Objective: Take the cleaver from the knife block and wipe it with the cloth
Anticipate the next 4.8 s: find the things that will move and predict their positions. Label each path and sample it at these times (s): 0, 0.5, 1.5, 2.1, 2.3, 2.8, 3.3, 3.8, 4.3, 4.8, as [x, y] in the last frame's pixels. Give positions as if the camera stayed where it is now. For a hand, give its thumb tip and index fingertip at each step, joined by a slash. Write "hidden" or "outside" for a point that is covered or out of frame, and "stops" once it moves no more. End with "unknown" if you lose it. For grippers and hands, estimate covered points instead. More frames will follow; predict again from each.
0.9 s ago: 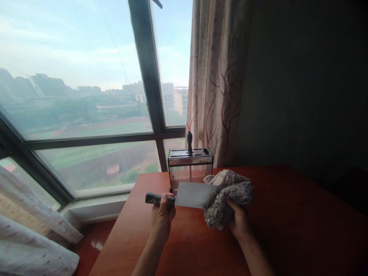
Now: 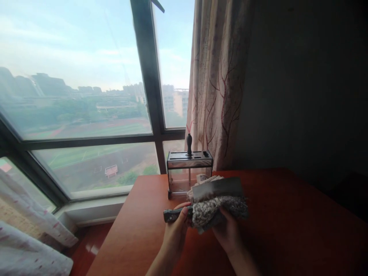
steel cleaver with black handle: [207, 195] [206, 196] [190, 198] [181, 207] [180, 216] [182, 229] [174, 223] [180, 231] [176, 225] [172, 227]
gray fluffy cloth: [219, 205] [230, 201] [227, 205] [220, 216] [216, 225] [196, 224] [195, 228] [193, 221] [203, 226] [191, 226]
left hand: [186, 208]/[189, 204] [189, 210]/[190, 205] [169, 202]/[173, 204] [163, 196]/[165, 202] [161, 197]/[165, 205] [173, 197]/[176, 210] [157, 193]/[164, 205] [171, 200]/[175, 211] [158, 196]/[164, 208] [160, 199]/[166, 210]
right hand: [220, 206]/[217, 201] [231, 202]/[230, 195] [224, 208]/[224, 203] [218, 214]/[215, 203] [210, 231]/[204, 211] [189, 224]/[185, 202] [193, 248]/[185, 219] [185, 222]/[181, 201] [203, 242]/[191, 221] [188, 238]/[179, 220]

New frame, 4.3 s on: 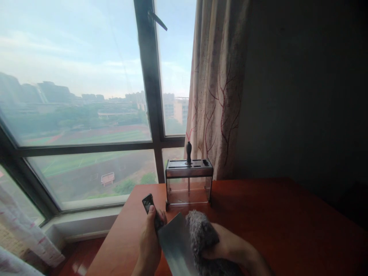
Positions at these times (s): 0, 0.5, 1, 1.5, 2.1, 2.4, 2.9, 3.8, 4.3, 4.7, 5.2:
steel cleaver with black handle: [174, 242] [169, 245] [169, 243] [163, 240] [159, 230] [173, 215] [199, 211] [198, 205] [196, 206] [192, 208] [193, 210]
gray fluffy cloth: [204, 244] [190, 243] [188, 243] [186, 247] [201, 242] [206, 237] [235, 215] [228, 228] [246, 210] [215, 206] [219, 205]
left hand: [155, 208]/[162, 222] [157, 211]/[163, 224] [156, 209]/[160, 222] [147, 207]/[152, 219] [129, 214]/[137, 219] [145, 210]/[154, 215] [177, 216]/[184, 221] [177, 217]/[186, 220] [173, 212]/[183, 218] [178, 214]/[186, 218] [177, 215]/[186, 220]
right hand: [203, 263]/[190, 237] [187, 258]/[177, 236] [189, 266]/[177, 246] outside/[176, 255] [199, 246]/[194, 230] [213, 224]/[207, 222] [244, 206]/[232, 200] [248, 212]/[226, 208] [246, 218]/[245, 211] [210, 232]/[208, 203] [215, 229]/[211, 201]

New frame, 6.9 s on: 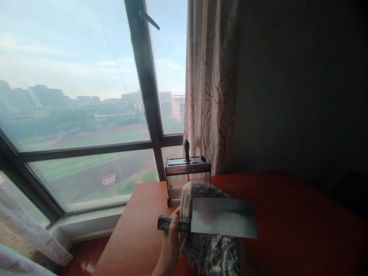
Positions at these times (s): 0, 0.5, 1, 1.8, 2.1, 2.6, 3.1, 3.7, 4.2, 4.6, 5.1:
steel cleaver with black handle: [208, 218] [198, 209] [193, 205] [180, 218] [196, 203] [193, 195] [206, 201] [210, 200] [211, 199] [214, 207] [209, 198]
gray fluffy cloth: hidden hidden [239, 207] [207, 207] [227, 197] [220, 215] [228, 220] [237, 213] [218, 210] [239, 204] [216, 208]
left hand: [177, 214]/[185, 207] [165, 211]/[174, 202] [165, 209]/[176, 205] [179, 214]/[185, 210] [174, 208]/[182, 207] [179, 211]/[182, 203] [191, 216]/[193, 206] [191, 220]/[196, 212] [199, 227]/[203, 219] [198, 224]/[204, 217] [193, 222]/[187, 199]

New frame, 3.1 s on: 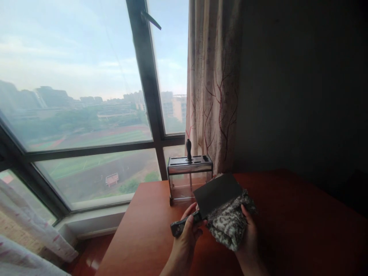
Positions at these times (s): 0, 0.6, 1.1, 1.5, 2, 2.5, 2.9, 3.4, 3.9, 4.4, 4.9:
steel cleaver with black handle: [208, 200] [212, 199] [212, 198] [216, 206] [211, 197] [208, 192] [187, 196] [173, 192] [172, 190] [179, 198] [186, 200]
gray fluffy cloth: [230, 219] [239, 212] [219, 209] [241, 203] [218, 207] [211, 206] [187, 210] [178, 207] [175, 206] [177, 218] [171, 219]
left hand: [193, 215]/[195, 205] [193, 219]/[198, 211] [201, 226]/[205, 217] [199, 223]/[206, 215] [195, 220]/[189, 198] [199, 237]/[205, 212] [177, 212]/[180, 200] [166, 207]/[164, 196] [165, 205]/[164, 197] [168, 206]/[171, 200] [152, 213]/[170, 204]
right hand: [241, 204]/[226, 199] [259, 205]/[242, 197] [223, 206]/[212, 201] [247, 197]/[238, 191] [225, 201]/[216, 195] [216, 199]/[206, 197] [194, 213]/[194, 202] [208, 209]/[209, 193] [207, 203]/[205, 201] [205, 213]/[204, 211] [203, 217]/[203, 220]

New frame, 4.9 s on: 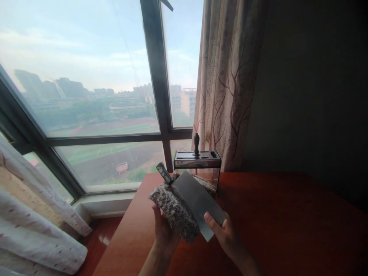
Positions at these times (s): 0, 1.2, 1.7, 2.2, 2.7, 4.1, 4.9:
steel cleaver with black handle: [191, 195] [189, 196] [202, 187] [203, 186] [206, 183] [191, 195] [185, 197]
gray fluffy cloth: [175, 212] [198, 245] [202, 238] [207, 239] [201, 225] [170, 212] [166, 211]
left hand: [157, 204]/[174, 197] [187, 217]/[196, 221] [186, 203]/[202, 209] [202, 226]/[204, 217] [189, 206]/[197, 204] [160, 204]/[163, 198] [161, 202]/[169, 203]
right hand: [208, 213]/[207, 216] [213, 210]/[207, 195] [222, 205]/[218, 199] [224, 207]/[219, 200] [224, 207]/[221, 197] [216, 210]/[212, 200] [202, 218]/[197, 220]

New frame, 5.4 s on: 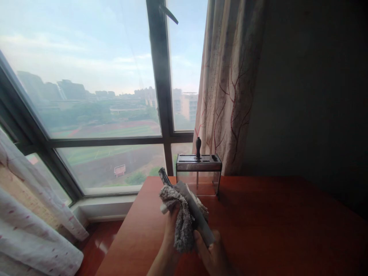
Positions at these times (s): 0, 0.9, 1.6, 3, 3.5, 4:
steel cleaver with black handle: [190, 204] [172, 218] [176, 221] [198, 211] [192, 205] [186, 207]
gray fluffy cloth: [181, 215] [150, 201] [151, 203] hidden hidden [156, 205]
left hand: [180, 204]/[190, 204] [149, 194]/[155, 190] [150, 196]/[152, 193] unknown
right hand: [196, 234]/[195, 247] [188, 247]/[188, 259] [193, 247]/[195, 254] [231, 229]/[225, 207] [222, 211]/[220, 220] [215, 215]/[212, 221]

